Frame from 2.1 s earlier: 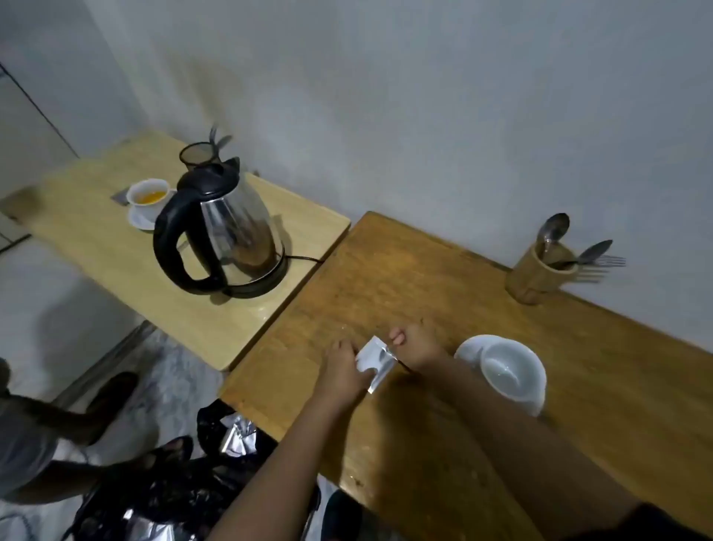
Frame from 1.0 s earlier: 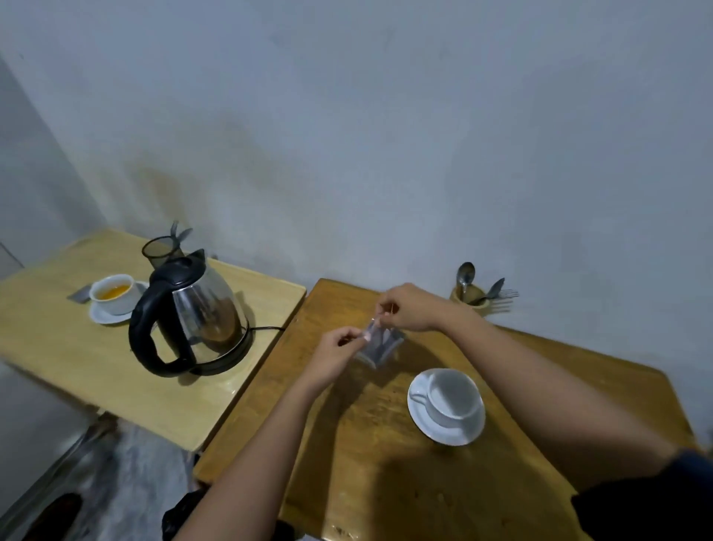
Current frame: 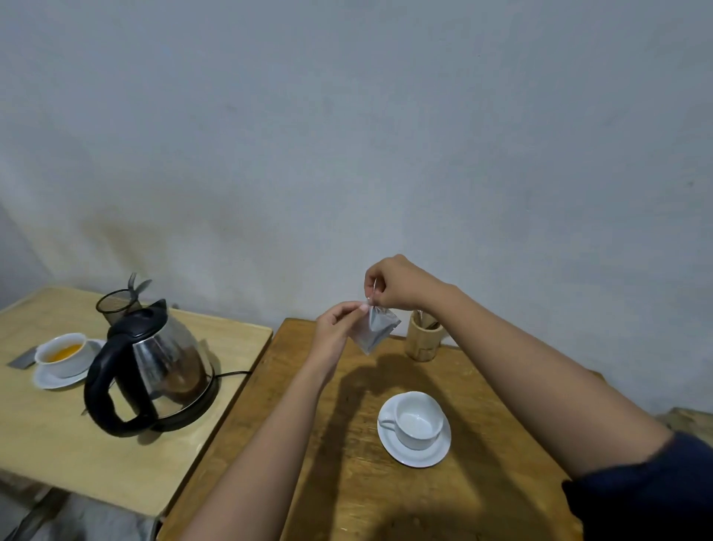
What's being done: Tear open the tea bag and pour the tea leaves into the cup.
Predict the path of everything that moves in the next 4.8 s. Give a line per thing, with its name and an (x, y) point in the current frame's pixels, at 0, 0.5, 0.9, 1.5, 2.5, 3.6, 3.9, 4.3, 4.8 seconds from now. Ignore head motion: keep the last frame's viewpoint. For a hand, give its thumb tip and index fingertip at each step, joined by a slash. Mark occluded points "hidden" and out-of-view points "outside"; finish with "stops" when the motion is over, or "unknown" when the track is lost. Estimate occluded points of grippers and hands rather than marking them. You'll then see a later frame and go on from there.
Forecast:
silver foil tea sachet: (374, 328) (365, 330) (325, 336) (281, 332) (277, 364) (446, 359) (453, 382) (442, 405) (428, 404)
left hand: (365, 307)/(370, 305) (356, 310)/(363, 311) (321, 319)/(323, 321) (279, 311)/(277, 329) (267, 352)/(270, 348) (429, 356)/(433, 358) (438, 378)/(442, 365) (437, 396)/(446, 380) (416, 395)/(419, 404)
right hand: (373, 298)/(370, 300) (370, 301)/(365, 311) (335, 321)/(326, 325) (303, 337)/(293, 342) (327, 451)/(316, 451) (461, 371)/(469, 371) (466, 391)/(472, 386) (460, 408)/(460, 401) (439, 393)/(431, 389)

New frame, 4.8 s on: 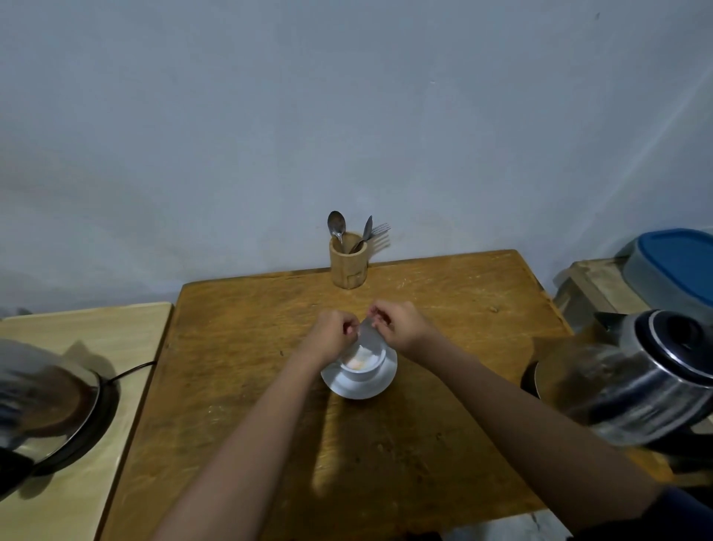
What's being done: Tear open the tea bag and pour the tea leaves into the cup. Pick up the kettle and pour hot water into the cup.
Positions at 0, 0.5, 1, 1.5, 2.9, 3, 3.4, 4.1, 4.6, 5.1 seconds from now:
silver foil tea sachet: (368, 336) (355, 335) (353, 336) (356, 335) (267, 446) stops
left hand: (353, 330)/(358, 338) (344, 339)/(348, 344) (347, 334)/(353, 334) (348, 333)/(347, 343) (262, 448)/(256, 424) (263, 448)/(258, 422) (267, 452)/(262, 429) (330, 349)/(334, 354) stops
right hand: (376, 322)/(367, 319) (367, 327)/(363, 325) (363, 332)/(360, 325) (371, 322)/(368, 327) (288, 442)/(280, 424) (286, 442)/(277, 420) (293, 448)/(280, 425) (649, 287)/(638, 270) outside outside

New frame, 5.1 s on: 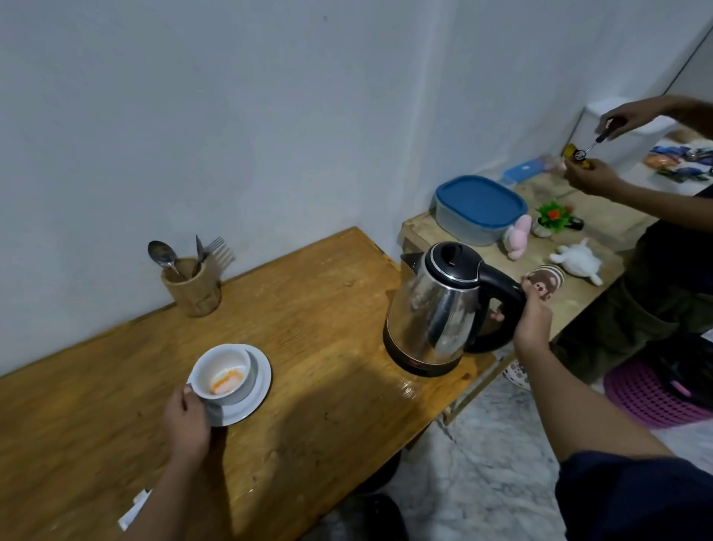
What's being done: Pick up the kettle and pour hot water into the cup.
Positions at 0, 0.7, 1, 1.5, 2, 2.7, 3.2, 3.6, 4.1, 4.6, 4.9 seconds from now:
steel electric kettle with black handle: (439, 309) (413, 280) (366, 279) (321, 307) (307, 312) (309, 308) stops
right hand: (522, 280)/(499, 292) (496, 228)/(487, 240) (417, 205)/(414, 234) (319, 227)/(332, 254) (281, 238)/(299, 259) (271, 241)/(292, 265) (273, 248)/(292, 273) (270, 252)/(291, 275) stops

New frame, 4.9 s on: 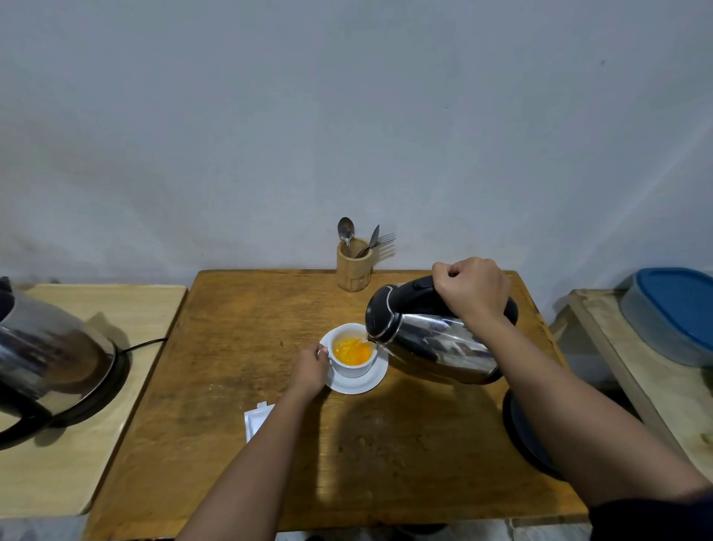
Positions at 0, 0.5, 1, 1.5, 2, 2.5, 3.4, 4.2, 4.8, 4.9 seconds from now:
steel electric kettle with black handle: (438, 331) (436, 336) (437, 337) (434, 337) (438, 335) (443, 338) (590, 391) (602, 411) (597, 399) (597, 399)
right hand: (446, 266)/(457, 295) (445, 269)/(454, 299) (445, 269)/(453, 299) (440, 268)/(447, 298) (446, 265)/(452, 296) (494, 269)/(493, 299) outside outside (705, 380)/(695, 366) (658, 337)/(648, 327)

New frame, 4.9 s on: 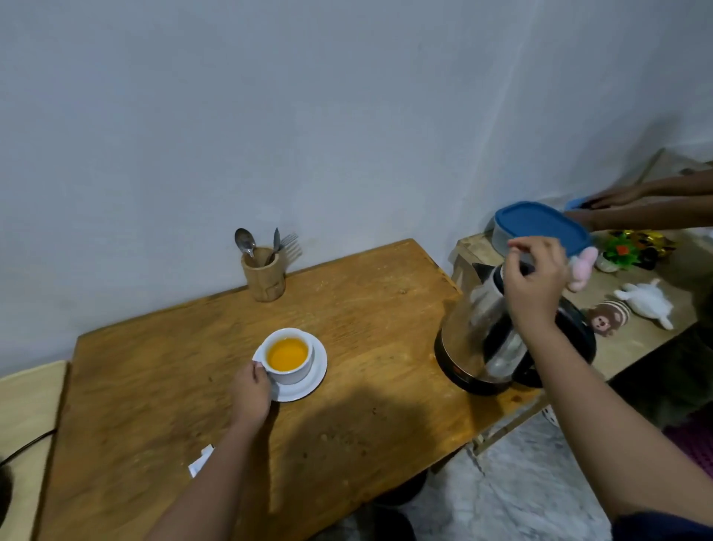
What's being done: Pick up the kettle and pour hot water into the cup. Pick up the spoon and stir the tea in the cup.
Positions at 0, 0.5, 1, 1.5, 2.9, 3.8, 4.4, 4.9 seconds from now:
metal spoon: (248, 249) (248, 249) (248, 249) (245, 224) (277, 339) (283, 341) (286, 345) (279, 340)
right hand: (516, 251)/(509, 246) (289, 254)/(286, 261) (251, 258)/(259, 256) (253, 230)/(255, 234) (274, 327)/(272, 329) (280, 312)/(280, 321) (279, 335)/(281, 340) (271, 325)/(274, 331)

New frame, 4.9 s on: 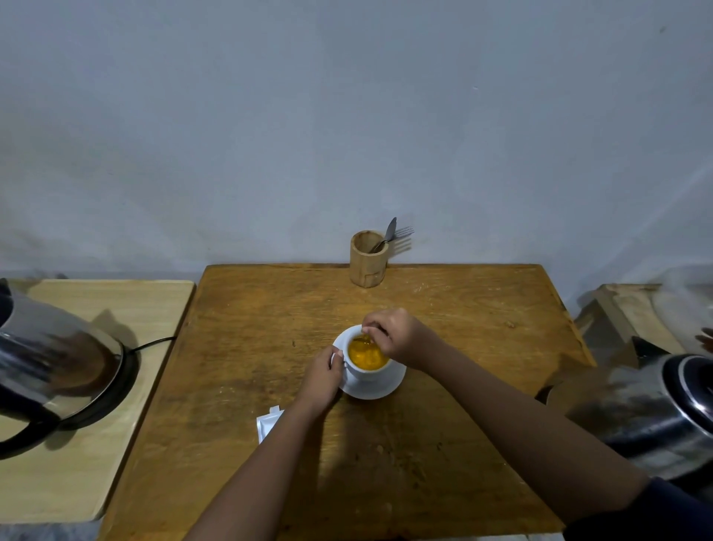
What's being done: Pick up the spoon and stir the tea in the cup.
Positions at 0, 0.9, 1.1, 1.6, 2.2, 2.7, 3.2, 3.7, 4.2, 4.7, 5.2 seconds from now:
metal spoon: (367, 340) (375, 341) (378, 352) (364, 342) (372, 337) (379, 331) (408, 299) (450, 346) (436, 367) stops
left hand: (340, 351)/(349, 360) (340, 351)/(348, 360) (339, 352)/(349, 360) (339, 351)/(349, 361) (340, 350)/(349, 362) (341, 351)/(349, 360) (340, 350)/(349, 357) (340, 353)/(351, 360) (340, 353)/(349, 351) (341, 353)/(349, 348) (328, 354)/(327, 349)
right hand: (364, 322)/(364, 328) (376, 327)/(378, 334) (376, 333)/(377, 338) (364, 329)/(367, 339) (365, 333)/(368, 344) (391, 330)/(388, 333) (448, 281)/(440, 285) (482, 355)/(472, 351) (439, 396)/(440, 392) (431, 393)/(437, 383) (440, 376)/(441, 379)

